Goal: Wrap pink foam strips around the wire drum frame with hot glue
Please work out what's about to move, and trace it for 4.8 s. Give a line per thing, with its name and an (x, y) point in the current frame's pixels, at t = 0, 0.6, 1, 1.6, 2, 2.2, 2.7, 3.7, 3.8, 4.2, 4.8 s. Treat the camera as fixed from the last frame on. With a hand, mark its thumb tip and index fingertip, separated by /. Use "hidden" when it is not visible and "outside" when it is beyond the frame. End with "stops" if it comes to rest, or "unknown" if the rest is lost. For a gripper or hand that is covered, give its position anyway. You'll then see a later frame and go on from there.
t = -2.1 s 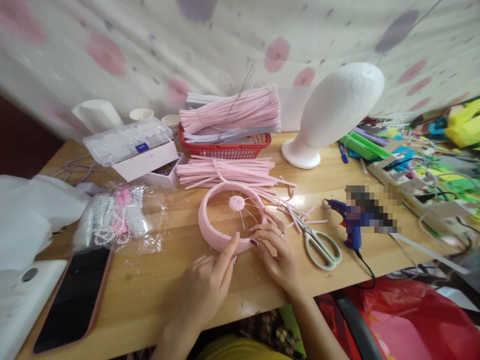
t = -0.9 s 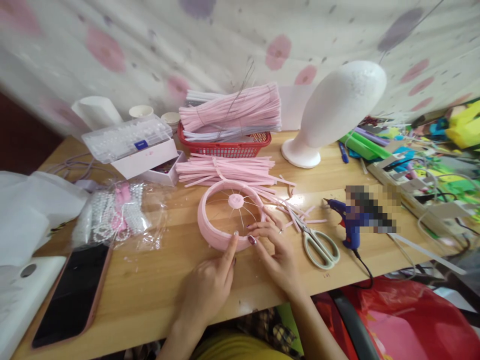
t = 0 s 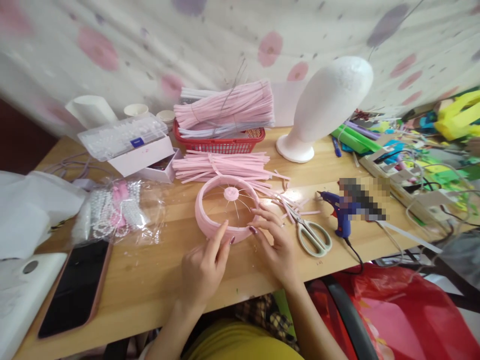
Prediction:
blue hot glue gun: (341, 210) (344, 207) (363, 221) (300, 267) (296, 268) (293, 267) (283, 263) (278, 260) (278, 260) (283, 263) (307, 274)
left hand: (226, 241)/(225, 225) (228, 238)/(228, 225) (235, 239)/(241, 236) (245, 217)/(240, 224) (245, 221)/(240, 228) (245, 221)/(240, 227) (245, 216)/(241, 224) (246, 216)/(243, 225) (245, 215)/(241, 224) (246, 215)/(241, 224) (246, 210)/(245, 216)
right hand: (256, 228)/(250, 229) (330, 208)/(345, 211) (344, 217)/(338, 222) (270, 271)/(276, 270) (266, 272)/(271, 267) (264, 268)/(271, 266) (256, 263)/(264, 260) (255, 256)/(264, 259) (255, 256)/(263, 258) (261, 257)/(268, 264) (278, 269)/(286, 271)

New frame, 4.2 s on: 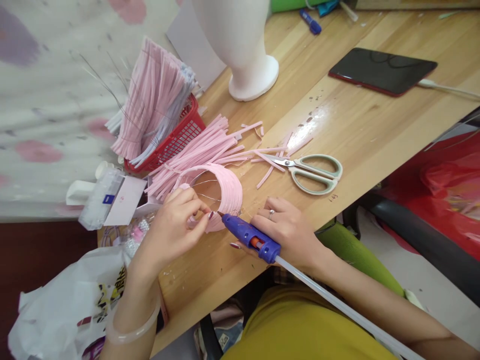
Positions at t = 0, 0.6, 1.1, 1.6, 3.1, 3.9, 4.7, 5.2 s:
pink wrapped wire drum frame: (209, 196) (209, 197) (206, 200) (206, 200) (202, 201) (200, 202) stops
blue hot glue gun: (252, 239) (275, 243) (377, 121) (336, 134) stops
left hand: (204, 208)/(206, 218) (196, 206)/(202, 211) (192, 242)/(198, 241) (183, 241)/(179, 233) (215, 234)/(204, 224) (216, 234)/(205, 223) (210, 231)/(208, 218) (208, 232)/(209, 219)
right hand: (237, 239)/(258, 237) (257, 243)/(272, 239) (351, 116)/(352, 135) (321, 176)/(335, 181) (215, 211)/(205, 206) stops

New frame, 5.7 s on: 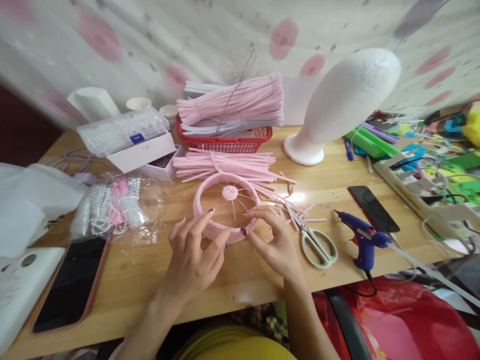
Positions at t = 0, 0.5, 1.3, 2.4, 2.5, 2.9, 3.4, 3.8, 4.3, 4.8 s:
left hand: (217, 241)/(227, 231) (217, 241)/(227, 232) (217, 240)/(233, 232) (216, 243)/(232, 231) (216, 243)/(232, 231) (217, 245)/(231, 234) (228, 244)/(236, 233) (243, 252)/(257, 240) (226, 265)/(234, 259) (197, 263)/(207, 274)
right hand: (247, 227)/(246, 219) (247, 228)/(245, 219) (247, 227)/(245, 219) (247, 227)/(245, 220) (247, 227)/(245, 219) (249, 226)/(245, 219) (271, 226)/(268, 226) (260, 254)/(254, 251) (241, 267)/(230, 269) (250, 249)/(253, 259)

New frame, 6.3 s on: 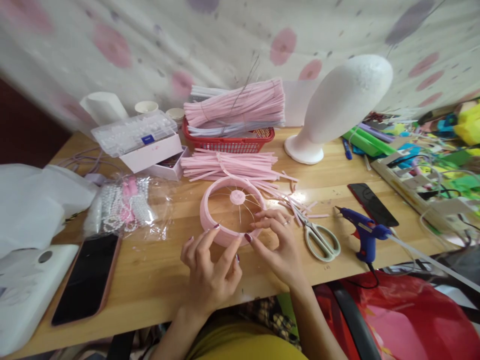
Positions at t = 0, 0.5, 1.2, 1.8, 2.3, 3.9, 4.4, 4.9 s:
left hand: (230, 253)/(237, 238) (229, 251)/(239, 237) (226, 251)/(239, 236) (218, 252)/(231, 240) (200, 262)/(219, 272) (241, 265)/(242, 254) (198, 254)/(213, 245) (192, 239)/(202, 224)
right hand: (252, 233)/(253, 231) (252, 234)/(253, 231) (261, 235)/(252, 226) (251, 233)/(248, 230) (268, 229)/(259, 220) outside/(93, 338) (256, 163)/(259, 158) unknown

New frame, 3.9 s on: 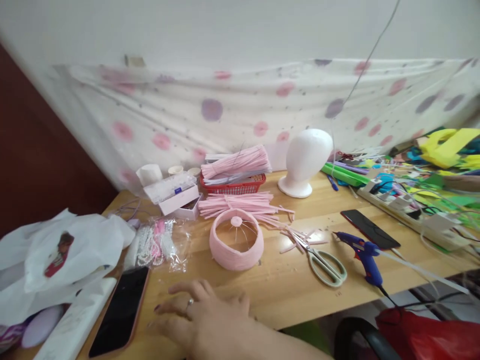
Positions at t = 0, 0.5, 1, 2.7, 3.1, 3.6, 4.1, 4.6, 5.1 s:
single pink strip: hidden hidden hidden (250, 279) (249, 260) (253, 250) stops
left hand: (251, 286)/(251, 276) (214, 281)/(226, 273) (208, 270)/(216, 255) (217, 256)/(217, 285) (227, 251)/(229, 251) (229, 252)/(235, 247) (226, 254)/(233, 249) (228, 257)/(237, 248) (228, 264)/(239, 248)
right hand: outside/(147, 327) (254, 200)/(257, 196) unknown

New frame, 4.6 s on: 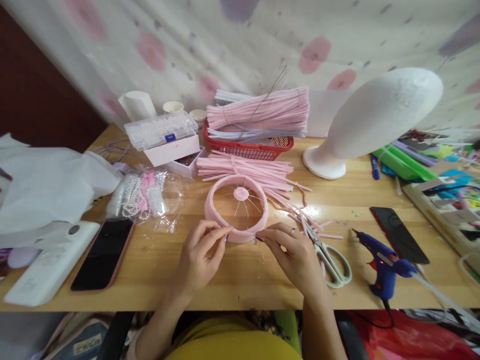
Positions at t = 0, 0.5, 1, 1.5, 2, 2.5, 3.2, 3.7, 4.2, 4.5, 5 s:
pink wrapped wire drum frame: (236, 208) (236, 208) (231, 207) (232, 207) (232, 207) (232, 208) (221, 232) (228, 223) (239, 214) (242, 214) (257, 217)
single pink strip: (250, 236) (248, 235) (238, 232) (238, 229) (237, 228) (235, 230) (254, 279) (266, 272) (281, 264) (286, 268) hidden
left hand: (219, 236)/(232, 230) (219, 242)/(235, 229) (206, 241)/(221, 227) (212, 247)/(216, 238) (211, 248)/(214, 253) (205, 243)/(207, 248) (126, 242)/(135, 258) (121, 252)/(120, 280) (158, 239)/(149, 241) (148, 238)/(149, 248) (167, 231)/(170, 214)
right hand: (265, 235)/(255, 236) (261, 234)/(252, 235) (247, 234)/(240, 236) (252, 226)/(241, 228) (257, 222)/(241, 229) (256, 227)/(233, 228) (211, 267)/(190, 264) (224, 252)/(204, 251) (238, 239)/(222, 236) (245, 237)/(228, 235) (273, 240)/(263, 236)

